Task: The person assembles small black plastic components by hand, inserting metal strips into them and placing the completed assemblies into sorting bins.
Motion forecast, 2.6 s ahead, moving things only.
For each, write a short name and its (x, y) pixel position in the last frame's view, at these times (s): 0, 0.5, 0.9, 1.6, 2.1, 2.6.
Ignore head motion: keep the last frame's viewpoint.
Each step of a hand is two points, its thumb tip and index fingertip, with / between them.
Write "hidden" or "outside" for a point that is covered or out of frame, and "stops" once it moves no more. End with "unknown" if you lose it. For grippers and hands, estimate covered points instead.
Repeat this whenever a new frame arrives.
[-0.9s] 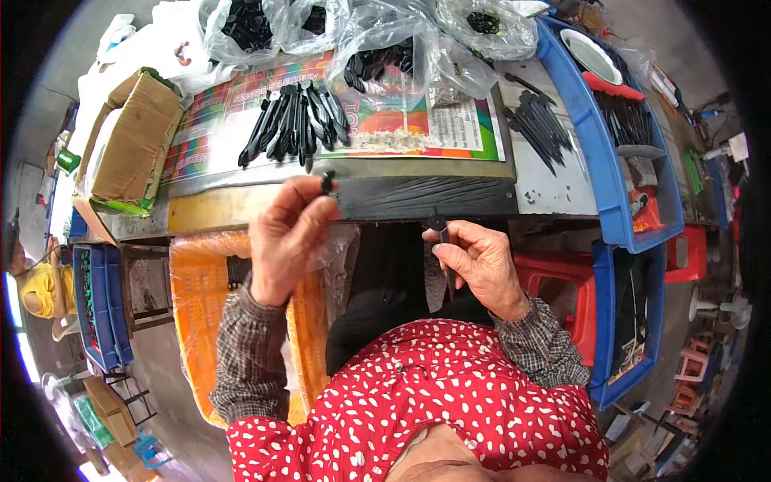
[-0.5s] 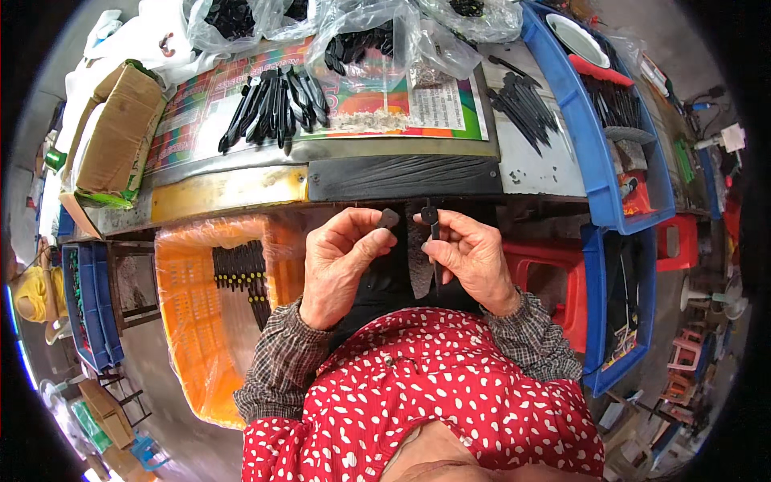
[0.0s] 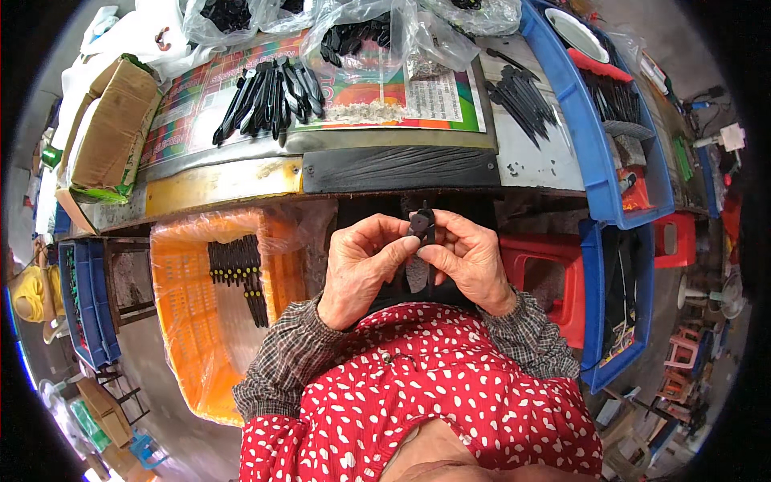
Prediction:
long black plastic piece with metal pin: (429, 236) (425, 238) (421, 240) (416, 243) (413, 245) (421, 236)
right hand: (423, 250)/(417, 215) (419, 252)/(415, 214) (413, 256)/(412, 213) (409, 256)/(407, 212) (413, 252)/(409, 217) (417, 239)/(418, 234)

